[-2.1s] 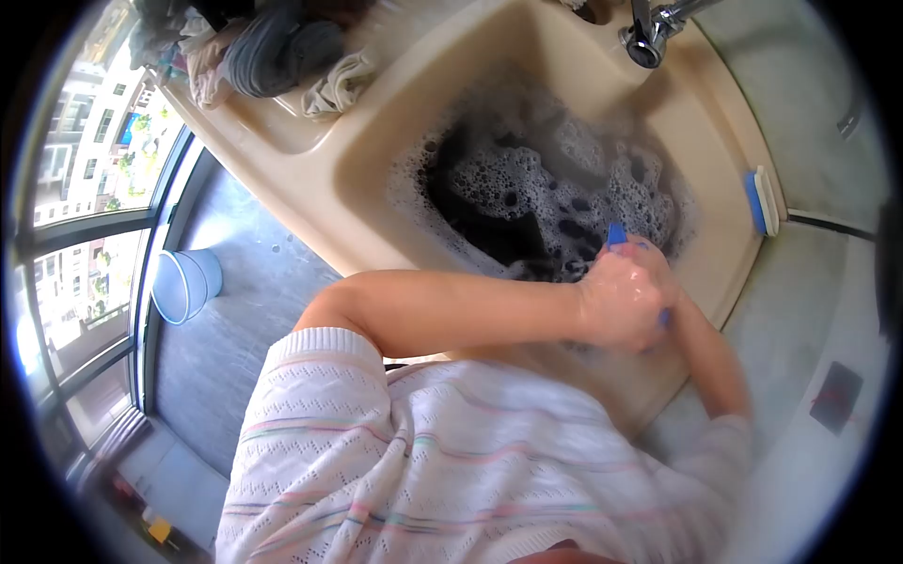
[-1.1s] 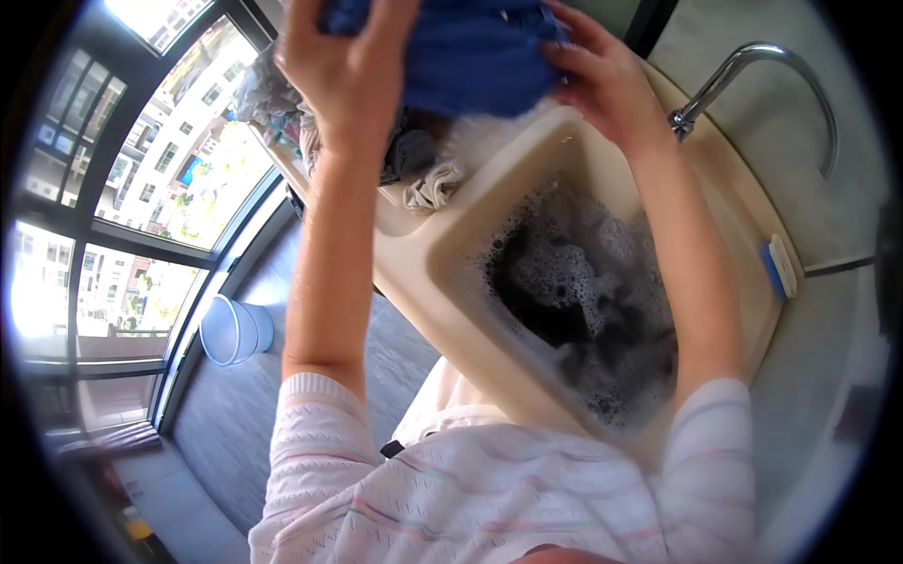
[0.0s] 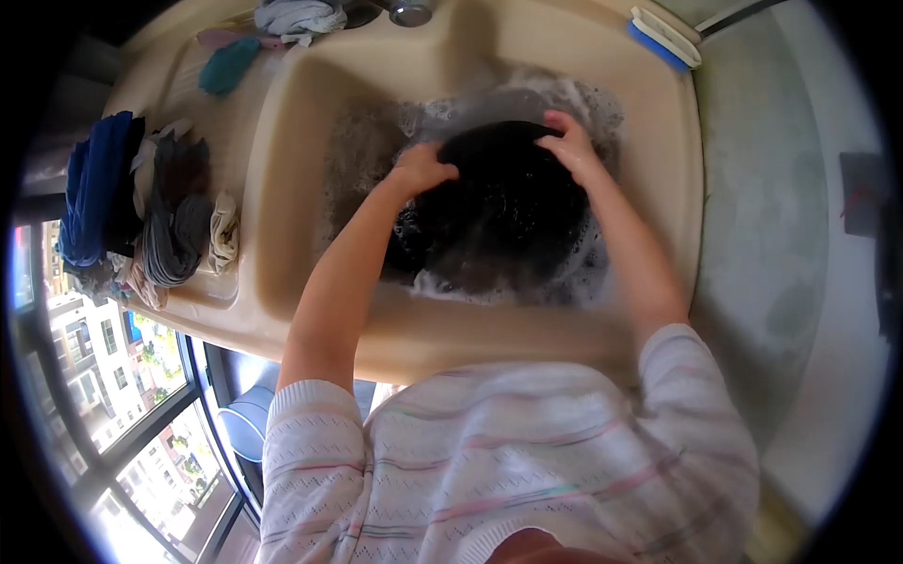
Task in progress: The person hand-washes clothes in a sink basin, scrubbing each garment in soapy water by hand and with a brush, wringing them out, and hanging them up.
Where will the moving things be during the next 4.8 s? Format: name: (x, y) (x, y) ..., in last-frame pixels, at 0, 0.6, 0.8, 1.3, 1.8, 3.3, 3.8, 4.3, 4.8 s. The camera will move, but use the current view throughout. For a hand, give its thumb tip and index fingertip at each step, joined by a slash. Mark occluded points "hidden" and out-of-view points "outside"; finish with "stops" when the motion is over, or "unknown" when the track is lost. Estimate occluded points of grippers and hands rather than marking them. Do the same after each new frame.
black garment: (494, 200) (491, 193) (474, 194) (487, 216) (474, 199) (454, 199) (462, 168) (500, 183) (462, 153)
left hand: (454, 173)/(446, 155) (415, 134)/(437, 126) (425, 135)/(435, 133) (484, 194)/(478, 170) (421, 109)/(461, 117) (446, 111)/(460, 117) (409, 140)/(408, 126) (419, 110)/(460, 112) (398, 147)/(374, 123)
right hand: (538, 138)/(545, 114) (400, 171)/(427, 172) (466, 133)/(474, 129) (548, 168)/(550, 149) (414, 200)/(430, 178) (455, 104)/(470, 105) (543, 152)/(544, 131) (411, 197)/(431, 180) (607, 117)/(590, 118)

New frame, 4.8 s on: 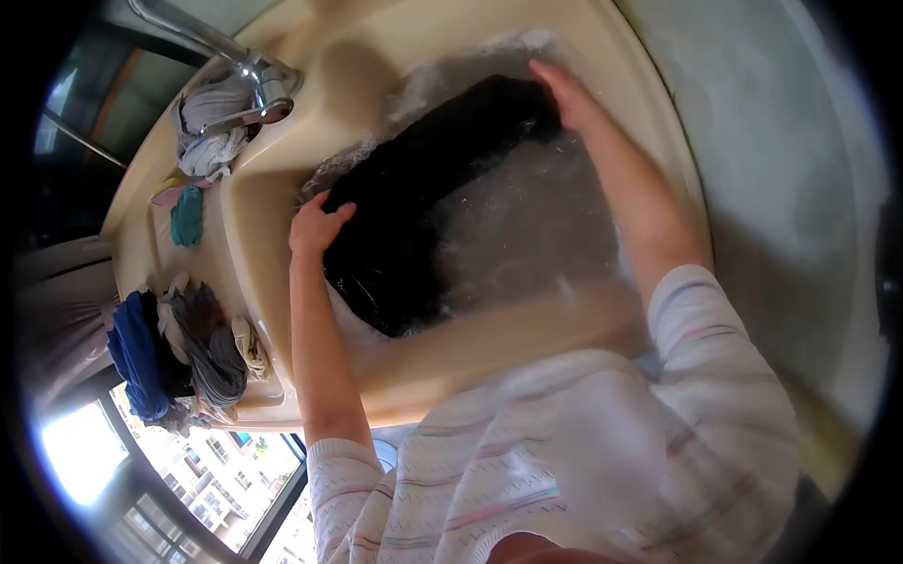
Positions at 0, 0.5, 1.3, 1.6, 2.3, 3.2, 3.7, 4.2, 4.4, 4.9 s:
black garment: (409, 183) (412, 198) (400, 204) (394, 202) (390, 208) (435, 237) (437, 210) (440, 159) (427, 191) (426, 213)
left hand: (353, 208)/(328, 195) (352, 159)/(381, 153) (326, 167)/(358, 161) (339, 177)/(365, 154) (335, 176)/(363, 158) (420, 222)/(399, 185) unknown
right hand: (531, 65)/(519, 73) (443, 134)/(447, 118) (432, 146)/(433, 127) (348, 245)/(346, 233) (367, 237)/(356, 221) (489, 142)/(487, 122) unknown

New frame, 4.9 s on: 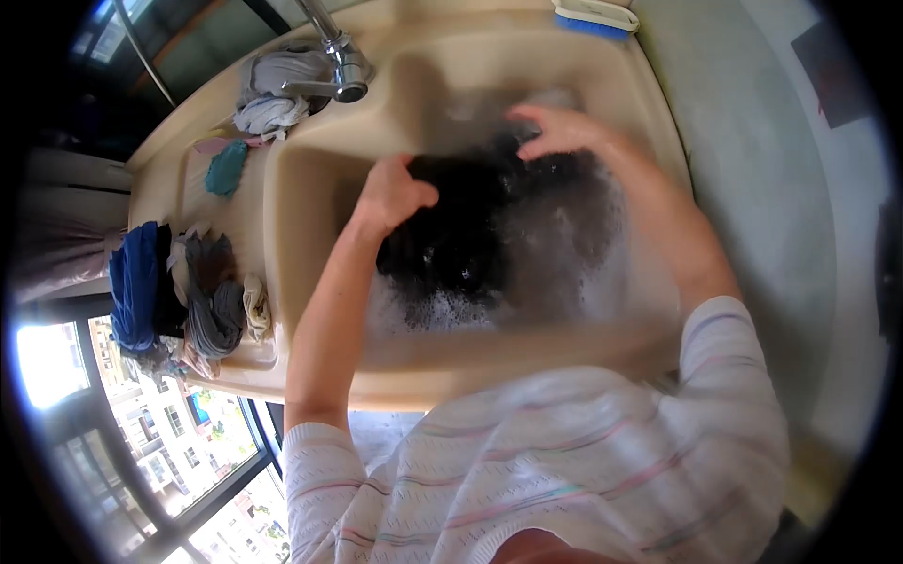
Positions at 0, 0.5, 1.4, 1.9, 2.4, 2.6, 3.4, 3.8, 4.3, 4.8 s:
black garment: (459, 219) (469, 200) (483, 177) (507, 93) (467, 181) (458, 187) (521, 59) (459, 294) (445, 174) (470, 160)

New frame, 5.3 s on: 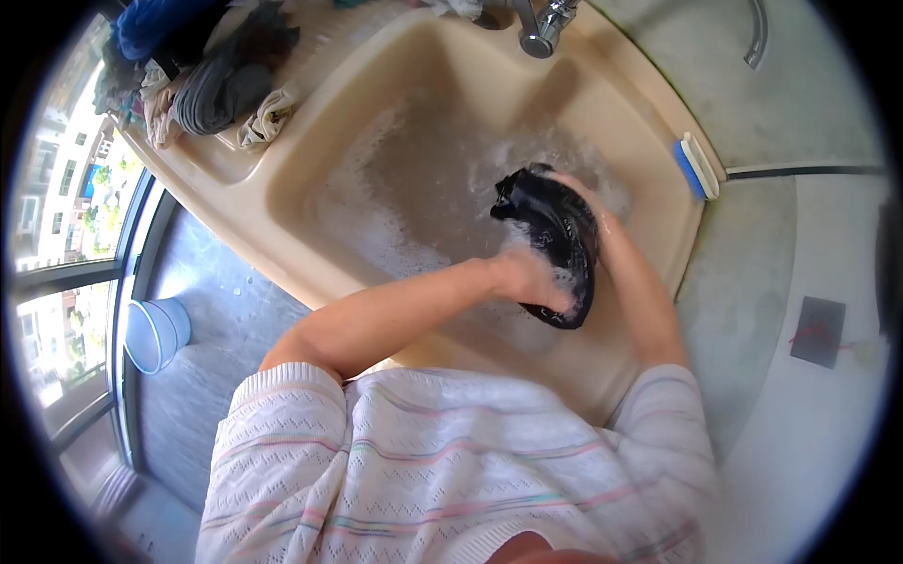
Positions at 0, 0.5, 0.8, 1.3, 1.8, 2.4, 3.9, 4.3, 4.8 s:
black garment: (555, 237) (579, 261) (623, 177) (563, 206) (537, 233) (540, 234) (243, 1) (281, 19) (290, 16)
small teal cloth: (353, 3) (353, 3) (353, 3) (353, 3) (353, 3) (353, 3) (353, 3) (353, 3) (425, 89)
left hand: (565, 307)/(569, 274) (548, 311)/(573, 288) (549, 158)/(569, 181) (580, 261)/(598, 224) (550, 301)/(578, 285) (550, 301)/(572, 287) (201, 40)/(182, 4) (251, 42)/(253, 20) (241, 31)/(235, 15)
right hand: (541, 180)/(525, 180) (601, 202)/(568, 191) (697, 163)/(670, 141) (562, 188)/(532, 177) (500, 210)/(496, 208) (505, 213)/(500, 210) (481, 88)/(477, 76) (435, 1)/outside outside

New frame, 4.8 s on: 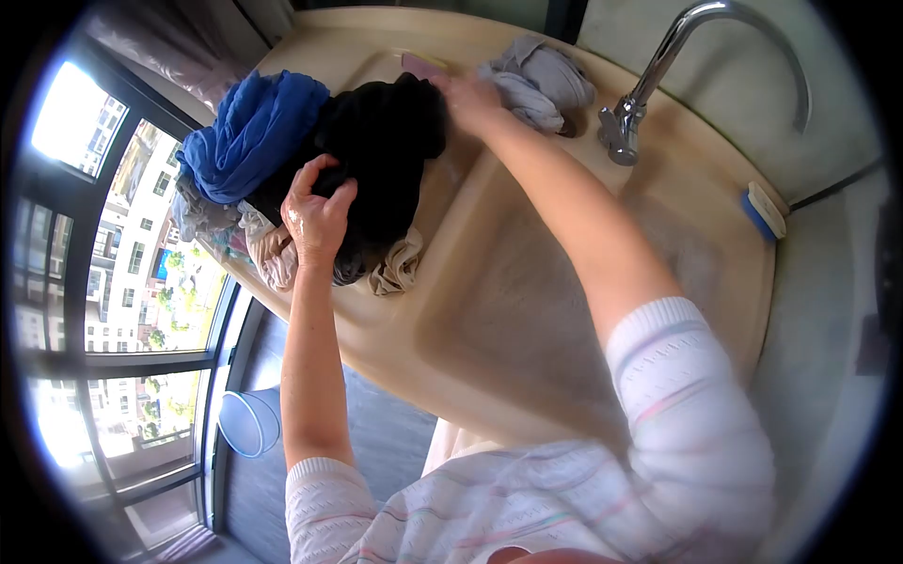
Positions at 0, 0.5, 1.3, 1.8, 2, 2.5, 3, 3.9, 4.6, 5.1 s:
small teal cloth: (529, 198) (595, 280) (618, 303) (600, 293) (610, 281) (599, 276) (595, 293) (613, 275) (617, 287) (655, 257)
left hand: (348, 182)/(334, 164) (359, 179)/(342, 155) (606, 288)/(600, 279) (594, 258)/(605, 262) (579, 252)/(576, 255) (592, 250)/(601, 262) (598, 257)/(610, 265) (584, 252)/(579, 253) (578, 241)/(561, 240) (608, 191)/(590, 208)
right hand: (449, 98)/(439, 88) (610, 261)/(602, 270) (661, 292)/(660, 287) (606, 253)/(605, 259) (646, 264)/(639, 267) (612, 277)/(612, 269) (599, 262)/(602, 258) (634, 269)/(635, 268) (665, 276)/(657, 277) (723, 247)/(715, 265)

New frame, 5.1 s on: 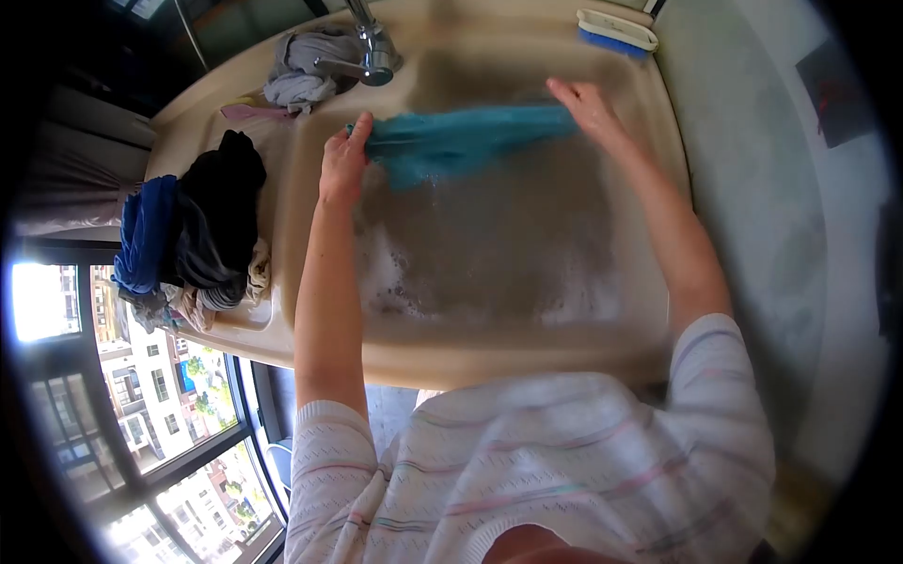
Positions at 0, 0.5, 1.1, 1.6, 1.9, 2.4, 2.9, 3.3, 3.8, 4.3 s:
small teal cloth: (463, 140) (478, 181) (497, 163) (479, 177) (466, 189) (476, 179) (474, 196) (453, 217) (446, 235) (446, 238)
blue and white scrub brush: (617, 34) (617, 34) (617, 34) (617, 34) (617, 34) (617, 34) (626, 69) (493, 176) (468, 197) (460, 174)
left hand: (366, 116)/(371, 138) (403, 173)/(407, 183) (417, 171)/(437, 176) (451, 183)/(456, 185) (464, 146)/(466, 154) (468, 153)/(467, 152) (477, 170)/(485, 173) (460, 174)/(459, 169) (449, 182)/(454, 175) (446, 172)/(446, 166)
right hand: (549, 85)/(566, 110) (535, 144)/(539, 139) (432, 185)/(441, 180) (427, 258)/(427, 254) (467, 282)/(469, 276) (575, 69)/(583, 72) (592, 54)/(605, 28) (488, 174)/(501, 153) (465, 188)/(474, 163) (455, 162)/(459, 151)

